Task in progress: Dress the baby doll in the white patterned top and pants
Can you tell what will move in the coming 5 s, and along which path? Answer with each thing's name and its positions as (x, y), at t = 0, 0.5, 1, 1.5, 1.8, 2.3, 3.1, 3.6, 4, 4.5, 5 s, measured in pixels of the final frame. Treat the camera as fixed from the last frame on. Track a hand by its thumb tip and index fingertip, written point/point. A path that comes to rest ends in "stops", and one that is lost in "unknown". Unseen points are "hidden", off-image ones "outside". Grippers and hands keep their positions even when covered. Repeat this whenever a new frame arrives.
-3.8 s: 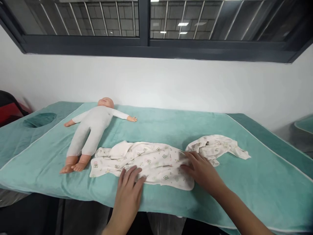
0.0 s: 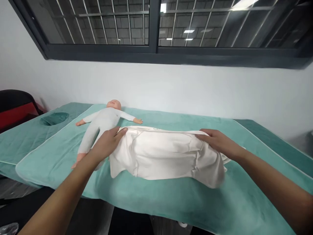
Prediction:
white patterned baby top: (165, 155) (157, 143) (159, 143) (158, 138) (159, 139) (158, 139) (155, 139) (158, 139) (159, 140) (158, 142) (157, 143)
right hand: (196, 134)/(197, 142) (174, 123)/(176, 125) (183, 127)/(184, 127) (190, 135)/(189, 133) (193, 133)/(190, 132) (190, 139)/(187, 132) (192, 140)/(186, 140) unknown

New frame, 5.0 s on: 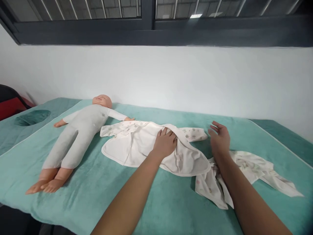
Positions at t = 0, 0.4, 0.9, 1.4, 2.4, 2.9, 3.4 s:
left hand: (176, 139)/(177, 135) (174, 136)/(174, 134) (114, 167)/(124, 158) (116, 164)/(122, 158) (103, 165)/(110, 163) (64, 130)/(69, 130) (67, 127)/(78, 128)
right hand: (208, 130)/(212, 124) (183, 139)/(180, 133) (182, 144)/(180, 138) (160, 167)/(152, 162) (178, 183)/(166, 178) unknown

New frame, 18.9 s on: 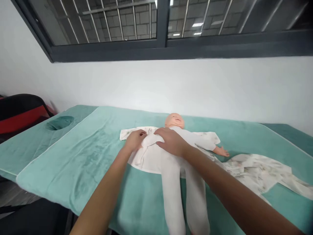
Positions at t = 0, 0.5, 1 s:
white patterned baby top: (148, 155) (147, 155) (145, 147)
left hand: (145, 134)/(146, 135) (144, 135)/(144, 138) (139, 128)/(141, 127)
right hand: (159, 142)/(155, 137) (147, 141)/(152, 140) (153, 133)/(159, 133)

